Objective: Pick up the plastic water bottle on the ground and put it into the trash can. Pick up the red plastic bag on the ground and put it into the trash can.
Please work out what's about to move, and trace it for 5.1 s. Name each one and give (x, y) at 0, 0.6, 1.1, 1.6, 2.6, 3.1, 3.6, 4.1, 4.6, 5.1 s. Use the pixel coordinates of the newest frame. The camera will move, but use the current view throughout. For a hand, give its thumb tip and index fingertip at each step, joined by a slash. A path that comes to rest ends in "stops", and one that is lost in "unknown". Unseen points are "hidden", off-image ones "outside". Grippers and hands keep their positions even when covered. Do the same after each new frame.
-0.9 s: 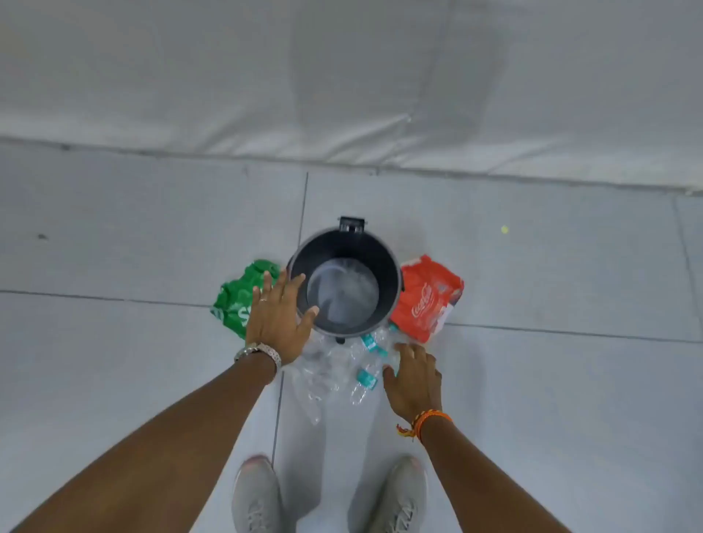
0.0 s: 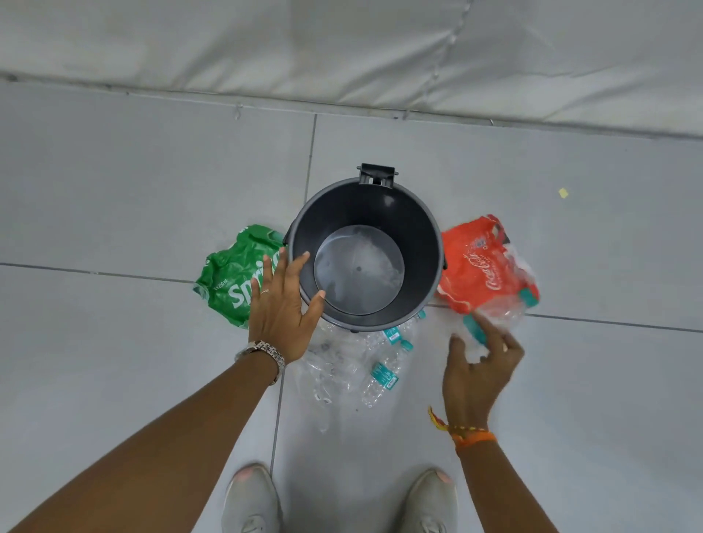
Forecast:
clear water bottle with teal label: (498, 316) (354, 279) stops
clear water bottle with teal label: (384, 375) (384, 375) (383, 382) (463, 324) (350, 251) stops
clear water bottle with teal label: (392, 334) (392, 334) (392, 334) (392, 334) (387, 330) (398, 305) (418, 262) (335, 296) stops
red Coca-Cola plastic bag: (481, 264) (481, 264) (481, 264) (481, 264) (481, 264) (481, 264) (481, 264) (481, 264) (482, 293) (464, 272)
right hand: (455, 334)/(477, 314) (428, 290)/(428, 276) (387, 364)/(389, 356) (492, 314)/(536, 302) (393, 354)/(384, 315) (399, 361)/(405, 336) (405, 265)/(426, 253) (448, 312)/(460, 305) (437, 333)/(447, 311) (468, 298)/(473, 291)

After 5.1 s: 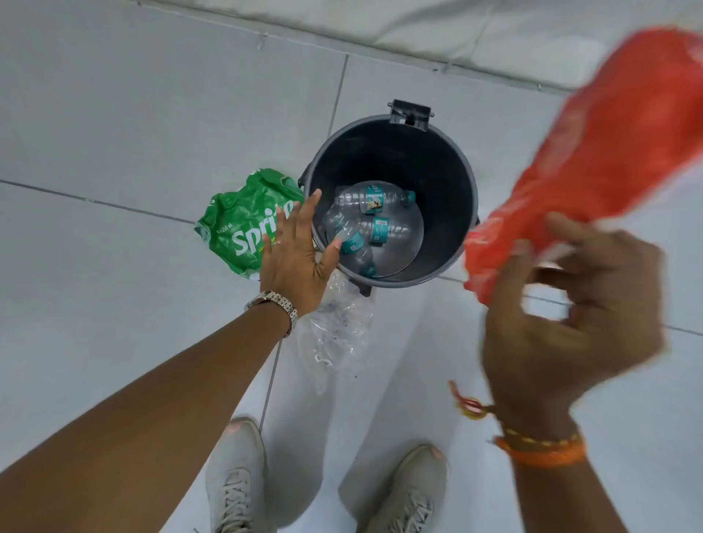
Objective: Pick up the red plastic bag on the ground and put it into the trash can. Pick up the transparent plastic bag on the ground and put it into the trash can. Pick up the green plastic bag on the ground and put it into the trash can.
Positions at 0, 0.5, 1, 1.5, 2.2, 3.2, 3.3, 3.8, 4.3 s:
red Coca-Cola plastic bag: (593, 159) (384, 209) (341, 207) (341, 207) (341, 207) (341, 207) (341, 207) hidden hidden
transparent plastic bag: (335, 326) (335, 326) (335, 326) (329, 335) (380, 186) (384, 221) (384, 221) (384, 221) hidden
green Sprite plastic bag: (248, 221) (248, 221) (248, 221) (248, 221) (248, 221) (248, 218) (239, 213) (386, 98) (383, 170)
left hand: (336, 236)/(312, 191) (338, 236)/(310, 189) (339, 238)/(311, 192) (340, 237)/(312, 190) (338, 240)/(312, 191) (280, 303)/(259, 270) (274, 297)/(252, 265) (314, 260)/(348, 214) (372, 248)/(377, 201)
right hand: (532, 242)/(545, 230) (380, 245)/(386, 207) (337, 361)/(331, 348) (340, 384)/(335, 361) (371, 209)/(388, 198) (488, 225)/(478, 226) (492, 233)/(479, 228) (607, 185)/(588, 171) (404, 244)/(420, 179)

